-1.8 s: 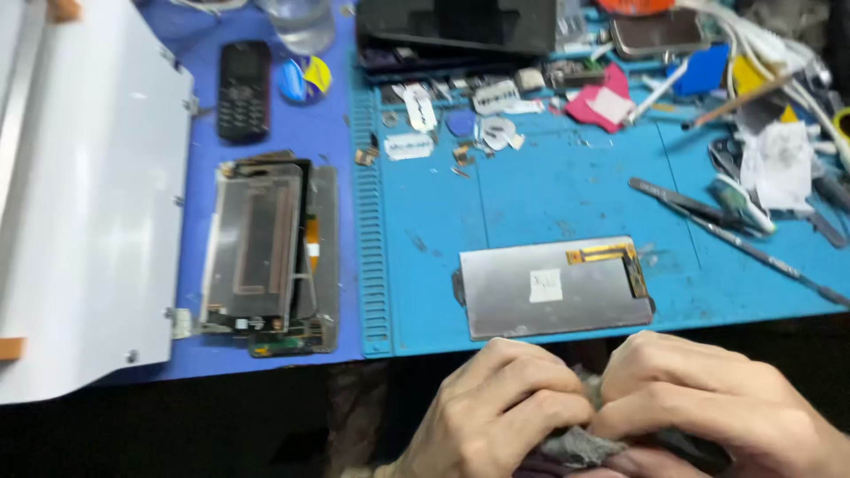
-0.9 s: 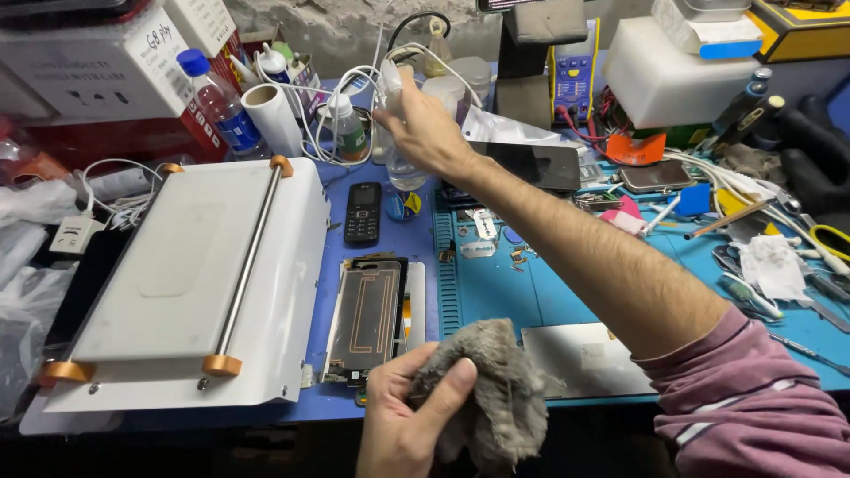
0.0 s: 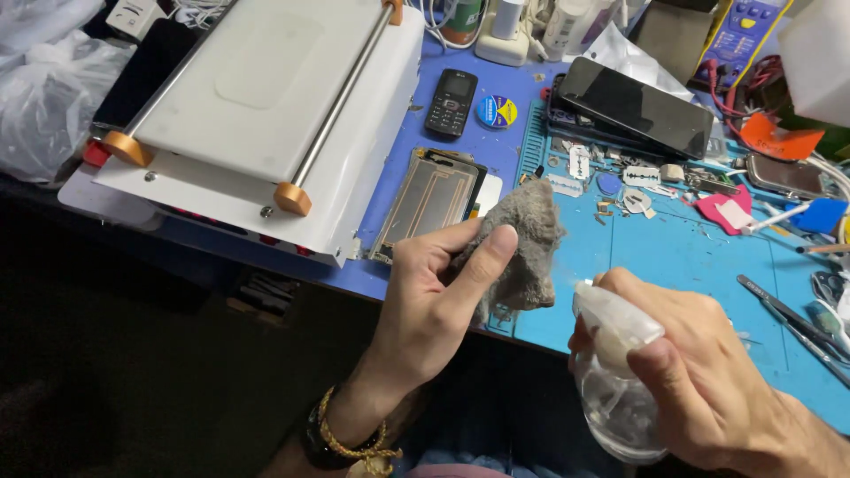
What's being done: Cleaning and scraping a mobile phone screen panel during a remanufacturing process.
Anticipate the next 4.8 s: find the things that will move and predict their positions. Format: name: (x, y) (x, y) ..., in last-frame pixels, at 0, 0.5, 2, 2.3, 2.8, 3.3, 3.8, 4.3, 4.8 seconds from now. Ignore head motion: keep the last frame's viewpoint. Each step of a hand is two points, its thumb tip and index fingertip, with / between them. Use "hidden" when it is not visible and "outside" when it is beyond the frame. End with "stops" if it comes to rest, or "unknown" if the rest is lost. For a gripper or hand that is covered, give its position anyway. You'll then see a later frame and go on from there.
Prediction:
gray cleaning cloth: (518, 250) (563, 301) (677, 372) (721, 353) outside (721, 387) (693, 381) (739, 422) (728, 385)
clear spray bottle: (619, 378) (583, 29) (661, 20) (661, 20) hidden hidden hidden hidden hidden
left hand: (509, 233)/(457, 290) (570, 268)/(574, 266) (668, 328)/(656, 327) (749, 355)/(729, 345) (718, 355)/(724, 341) (666, 346)/(671, 344) (665, 343)/(673, 342) (667, 349)/(675, 347) (667, 353)/(676, 350)
right hand: (652, 341)/(579, 347) outside (727, 336)/(661, 323) (743, 366)/(704, 351) outside (763, 424)/(726, 389) (734, 420)/(692, 379) (803, 476)/(731, 414) (757, 416)/(718, 385)

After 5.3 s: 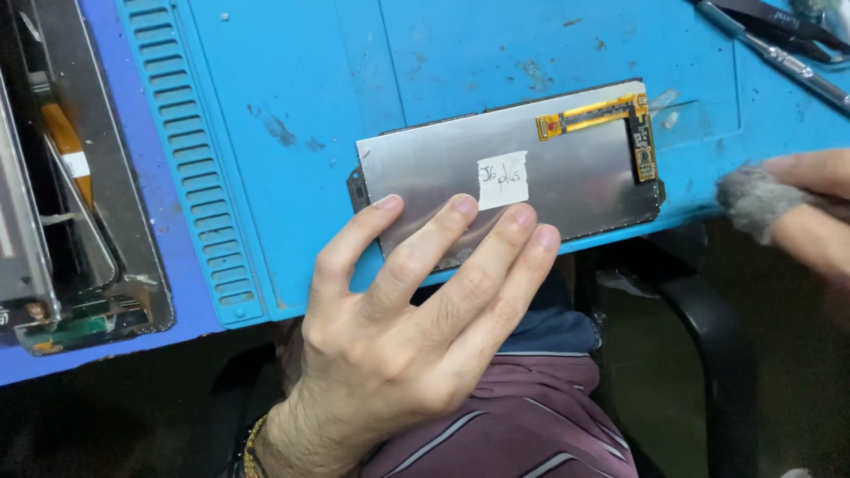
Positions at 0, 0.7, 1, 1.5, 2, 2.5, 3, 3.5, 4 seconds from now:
gray cleaning cloth: (757, 202) (648, 222) (649, 177) (672, 248) (654, 399) (591, 255) (404, 312) (413, 300) (398, 294)
left hand: (540, 241)/(553, 235) (545, 247)/(556, 231) (543, 250)/(554, 237) (547, 255)/(554, 242) (534, 268)/(552, 253) (419, 305)/(382, 272) (349, 279)/(327, 322) (322, 274)/(322, 319) (307, 271)/(324, 312)
right hand: (725, 261)/(688, 189) (705, 283)/(649, 233) (694, 237)/(647, 192) (730, 303)/(654, 245) (682, 414)/(648, 398) (680, 282)/(615, 243) (537, 330)/(467, 286) (544, 321)/(478, 292) (517, 326)/(469, 291)

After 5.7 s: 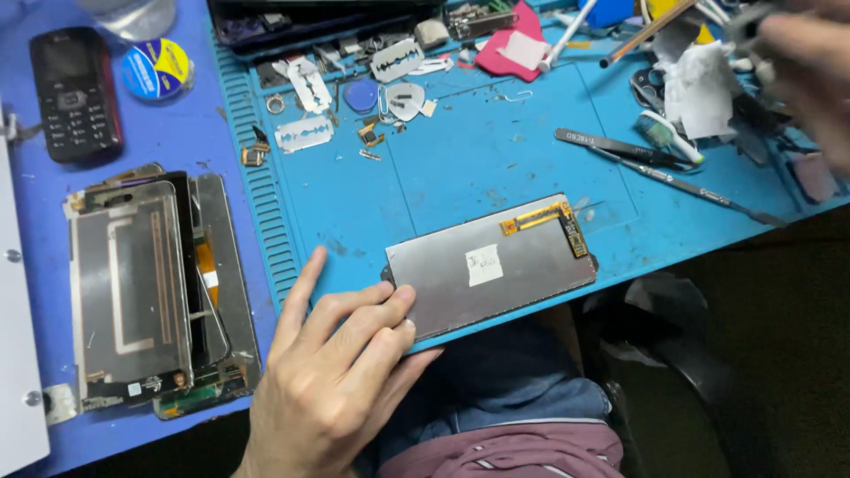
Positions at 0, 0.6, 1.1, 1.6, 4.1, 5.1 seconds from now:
gray cleaning cloth: (757, 29) (783, 115) (783, 115) (783, 115) hidden hidden
double-ended metal scraper: (685, 186) (702, 191) (641, 209) (596, 269) (593, 283) (560, 285)
left hand: (442, 345)/(407, 339) (453, 367)/(401, 357) (442, 367)/(432, 336) (433, 355)/(426, 334) (361, 332)/(382, 335) (365, 333)/(383, 334)
right hand: (767, 44)/(761, 5) (683, 190)/(688, 185) (653, 247)/(593, 223) (605, 310)/(549, 285) (598, 284)/(576, 286) (575, 290)/(554, 286)

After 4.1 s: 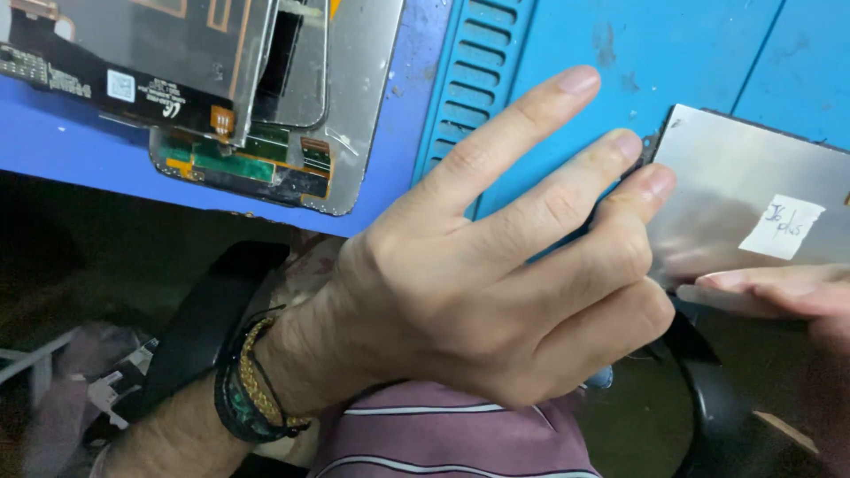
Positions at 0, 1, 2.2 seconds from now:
left hand: (654, 275)/(607, 272) (672, 286)/(619, 276) (654, 296)/(616, 284)
right hand: (786, 318)/(737, 296) (826, 335)/(762, 298) (791, 326)/(734, 291)

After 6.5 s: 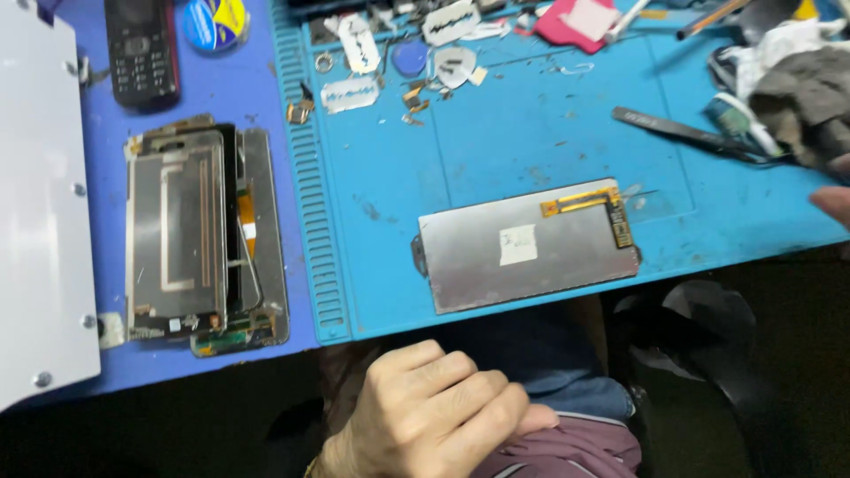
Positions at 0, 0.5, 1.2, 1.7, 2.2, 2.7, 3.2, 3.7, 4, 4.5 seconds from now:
gray cleaning cloth: (805, 104) (807, 108) (563, 363) (423, 382) (463, 399) (432, 380) (485, 338) (639, 346) (572, 268) (442, 303)
left hand: (560, 407)/(504, 400) (588, 420)/(537, 414) (496, 415)/(493, 332) (365, 385)/(383, 375) (412, 398)/(407, 395) (386, 358)/(395, 348) (407, 345)/(396, 334) (467, 393)/(451, 372) (328, 271)/(351, 251) (328, 267)/(357, 268)
right hand: (811, 202)/(792, 202) (780, 98)/(824, 29) (532, 398)/(557, 339) outside/(418, 377) (482, 414)/(495, 399) (456, 343)/(477, 352) (497, 325)/(450, 287) (576, 340)/(553, 333) (571, 293)/(557, 261) (463, 343)/(444, 311)

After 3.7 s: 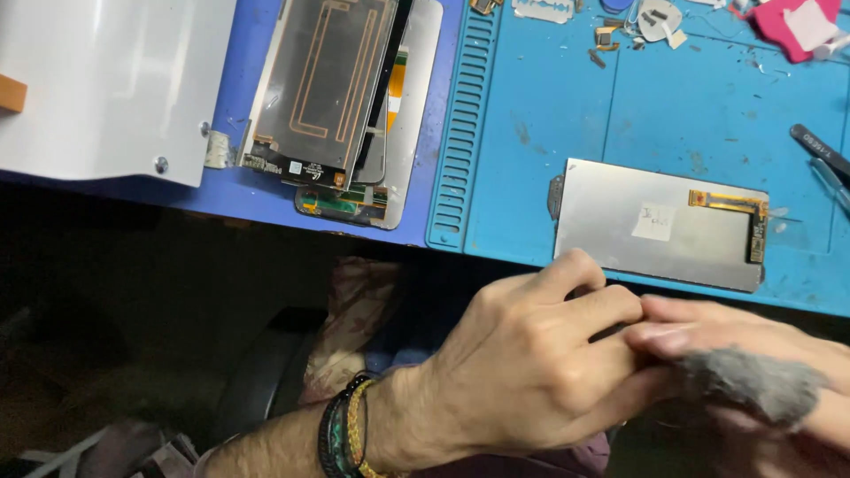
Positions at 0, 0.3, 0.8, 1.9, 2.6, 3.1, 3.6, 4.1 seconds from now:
gray cleaning cloth: (750, 385) (698, 289) (571, 276) (587, 268) (574, 265) (575, 264) (617, 270) (597, 266)
left hand: (681, 370)/(634, 344) (516, 199)/(563, 187) (506, 196)/(535, 208) (531, 200)/(544, 214) (543, 210)/(558, 203) (521, 209)/(555, 209) (512, 203)/(547, 209) (506, 207)/(543, 209)
right hand: (671, 358)/(645, 344) (699, 313)/(695, 278) (601, 321)/(575, 284) (609, 282)/(578, 275) (612, 283)/(568, 267) (608, 278)/(571, 273) (624, 276)/(592, 270) (621, 269)/(578, 272)

